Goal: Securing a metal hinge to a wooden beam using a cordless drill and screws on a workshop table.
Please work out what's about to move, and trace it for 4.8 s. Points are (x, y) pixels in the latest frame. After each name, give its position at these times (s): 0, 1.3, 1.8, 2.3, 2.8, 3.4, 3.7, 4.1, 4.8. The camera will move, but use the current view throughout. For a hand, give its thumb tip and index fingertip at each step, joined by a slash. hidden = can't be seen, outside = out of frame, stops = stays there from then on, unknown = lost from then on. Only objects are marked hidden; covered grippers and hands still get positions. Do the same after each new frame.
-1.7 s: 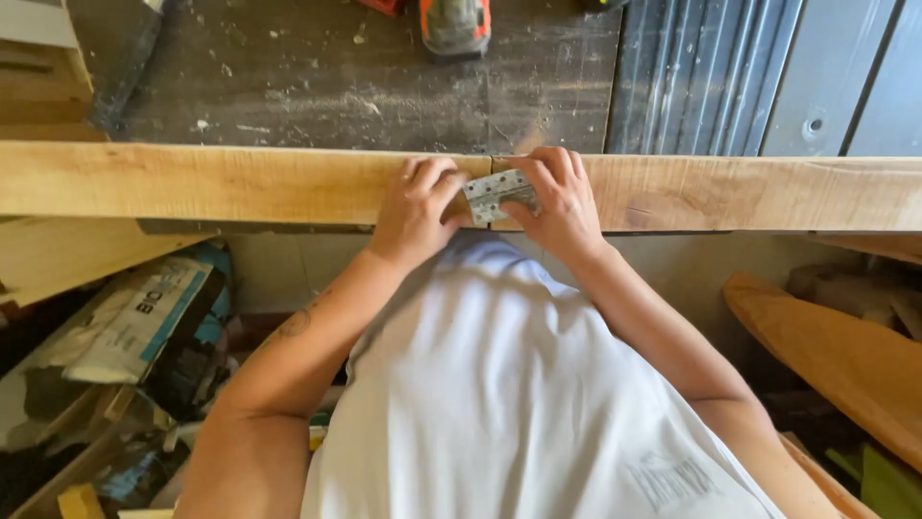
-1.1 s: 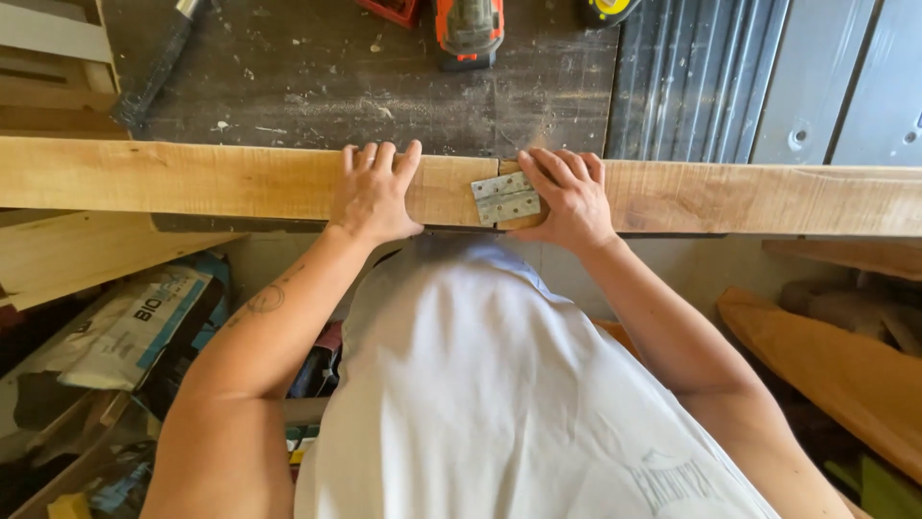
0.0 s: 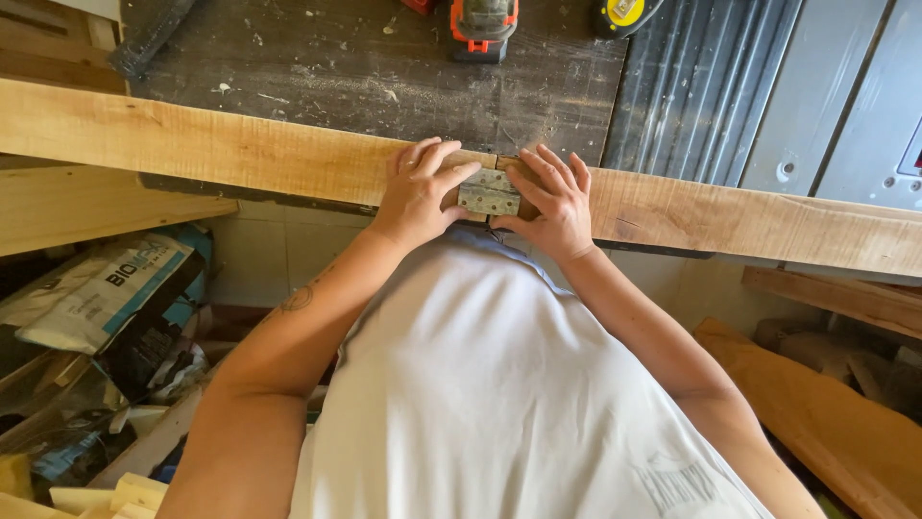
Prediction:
left hand: (462, 215)/(476, 168) (421, 211)/(441, 137) (426, 212)/(442, 138) (423, 207)/(444, 137) (430, 230)/(450, 138) (481, 213)/(490, 175) (479, 212)/(490, 178) (483, 214)/(489, 175) (451, 203)/(449, 165)
right hand: (488, 227)/(508, 171) (493, 228)/(501, 188) (489, 230)/(499, 188) (491, 225)/(500, 184) (501, 226)/(498, 183) (504, 227)/(496, 183) (489, 230)/(496, 186) (497, 207)/(504, 188) (455, 138)/(450, 127)

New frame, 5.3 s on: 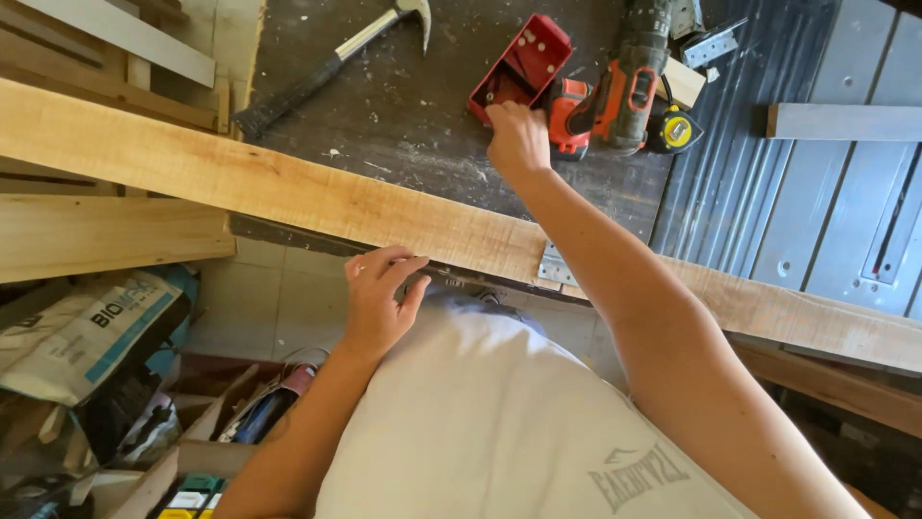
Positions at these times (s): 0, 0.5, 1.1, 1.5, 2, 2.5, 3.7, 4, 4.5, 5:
orange and gray cordless drill: (628, 84) (628, 84) (612, 93) (587, 101) (592, 253) (539, 308) (506, 315) (500, 331) (540, 303) (589, 262)
small dark screw: hidden hidden (616, 255) (706, 298) hidden hidden (733, 295) (703, 310) hidden hidden
left hand: (428, 276)/(426, 259) (428, 279)/(429, 269) (585, 172)/(577, 116) (656, 110)/(651, 96) (650, 266)/(651, 272) (573, 348)/(570, 362) (573, 357)/(583, 344) (566, 361)/(580, 342) (545, 344)/(538, 347) (603, 305)/(577, 307)
right hand: (497, 130)/(491, 120) (510, 128)/(496, 114) (609, 261)/(615, 249) (712, 298)/(703, 295) (695, 291)/(738, 245) (644, 341)/(655, 308) (718, 294)/(735, 263) (693, 311)/(690, 289) (597, 275)/(600, 278) (574, 261)/(580, 272)

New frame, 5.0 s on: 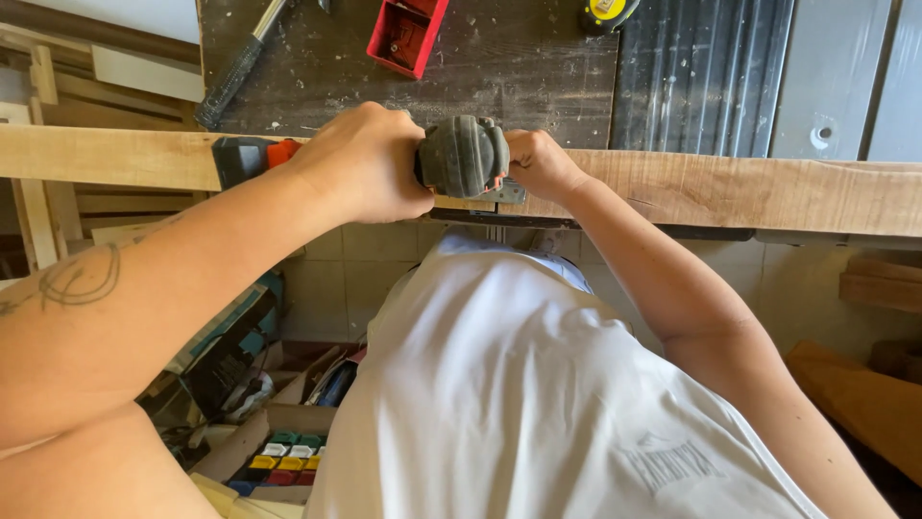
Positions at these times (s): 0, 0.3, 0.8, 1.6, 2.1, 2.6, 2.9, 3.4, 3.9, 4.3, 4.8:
left hand: (427, 187)/(407, 195) (427, 185)/(412, 194) (426, 177)/(415, 190) (413, 180)/(399, 187) stops
right hand: (487, 171)/(495, 181) (493, 169)/(506, 177) (493, 168)/(506, 174) (506, 212)/(501, 172) (523, 169)/(526, 175) (490, 214)/(502, 163) (496, 204)/(510, 168) (496, 202)/(512, 170) (504, 206)/(510, 162) (504, 209)/(511, 162) (499, 198)/(510, 159)

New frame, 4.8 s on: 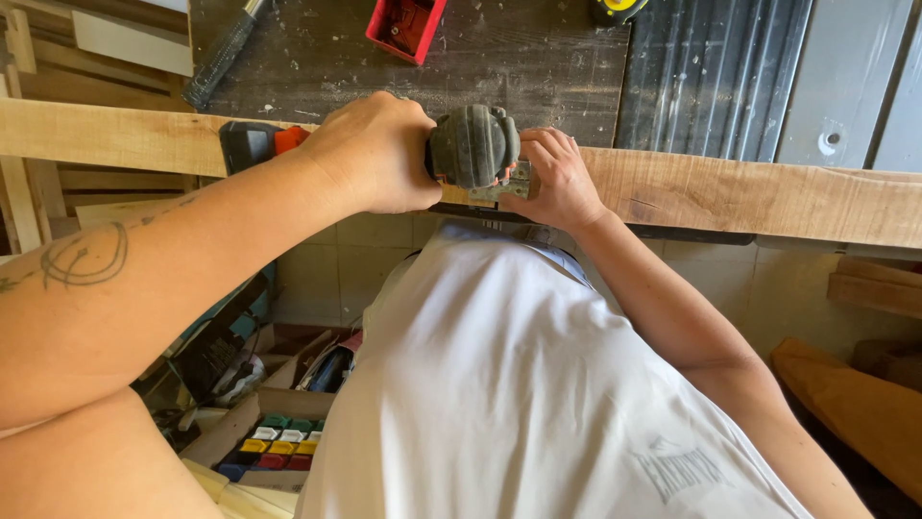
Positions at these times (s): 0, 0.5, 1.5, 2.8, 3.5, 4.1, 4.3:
silver metal hinge: (509, 183) (494, 195) hidden (510, 180) (494, 182) stops
orange and gray cordless drill: (470, 147) (471, 147) (462, 152) (462, 154) (472, 162) stops
left hand: (414, 177)/(401, 184) (419, 174)/(404, 180) (430, 178)/(407, 188) (427, 178)/(417, 185) (439, 188)/(438, 188) (454, 184)/(443, 177) (454, 189)/(448, 188)
right hand: (501, 195)/(514, 155) (517, 174)/(516, 178) (498, 165)/(500, 177) (496, 204)/(509, 157) stops

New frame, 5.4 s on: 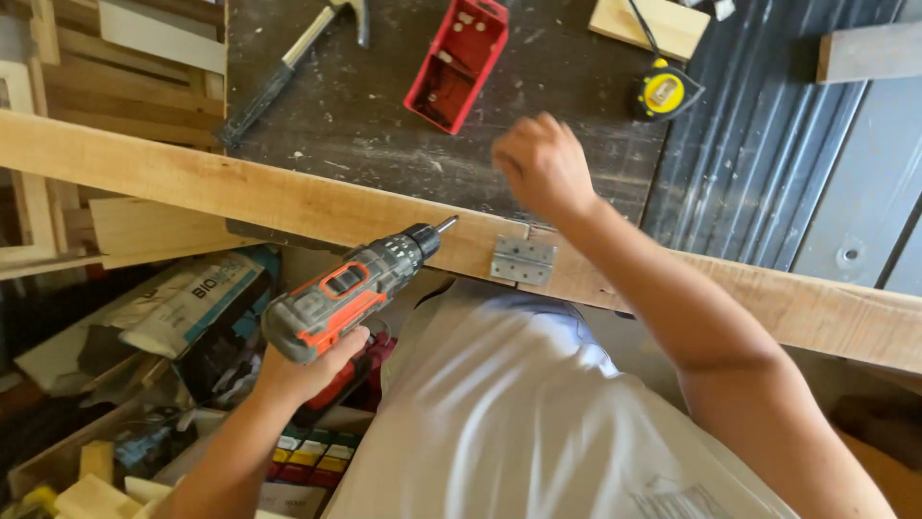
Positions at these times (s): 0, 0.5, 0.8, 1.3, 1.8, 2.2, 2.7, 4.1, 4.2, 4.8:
orange and gray cordless drill: (346, 291) (250, 312) (239, 295) (227, 292) (264, 294) (324, 304) (391, 349) (536, 332) (535, 331) (529, 329)
small dark screw: hidden hidden hidden hidden (433, 180) (499, 254) (577, 284) hidden hidden hidden
left hand: (360, 329)/(353, 312) (273, 339)/(268, 347) (257, 323)/(257, 325) (248, 320)/(242, 327) (279, 326)/(280, 283) (338, 329)/(341, 298) (416, 371)/(417, 362) (506, 356)/(477, 358) (507, 355)/(476, 356) (501, 354)/(482, 351)
right hand: (495, 161)/(501, 160) (447, 88)/(441, 97) (442, 98)/(440, 96) (443, 98)/(441, 95) (438, 183)/(439, 172) (492, 255)/(492, 254) (577, 278)/(573, 279) (546, 276)/(544, 276) (540, 306)/(565, 231) (535, 299)/(556, 228)

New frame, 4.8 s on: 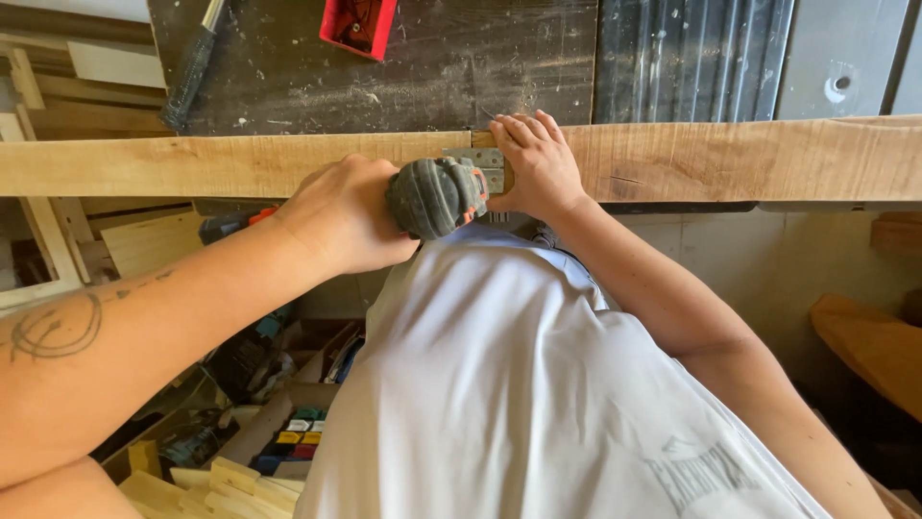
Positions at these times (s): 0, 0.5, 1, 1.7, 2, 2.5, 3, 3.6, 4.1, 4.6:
orange and gray cordless drill: (434, 198) (434, 198) (438, 192) (446, 200) (441, 202) (443, 201) (446, 210) (298, 254) (224, 310) (222, 287)
left hand: (405, 226)/(391, 232) (404, 225)/(390, 231) (411, 224)/(396, 223) (418, 227)/(407, 229) (423, 232)/(405, 228) (426, 234)/(406, 226) (431, 235)/(422, 227) (312, 290)/(298, 281) (248, 326)/(246, 304) (249, 311)/(249, 287)
right hand: (492, 210)/(494, 126) (490, 211)/(494, 126) (491, 211)/(495, 126) (491, 210)/(494, 126) (490, 211)/(493, 126) (490, 210)/(493, 127) (490, 211)/(493, 126) (469, 157)/(466, 101) (373, 29)/(365, 32) (361, 15)/(363, 15)

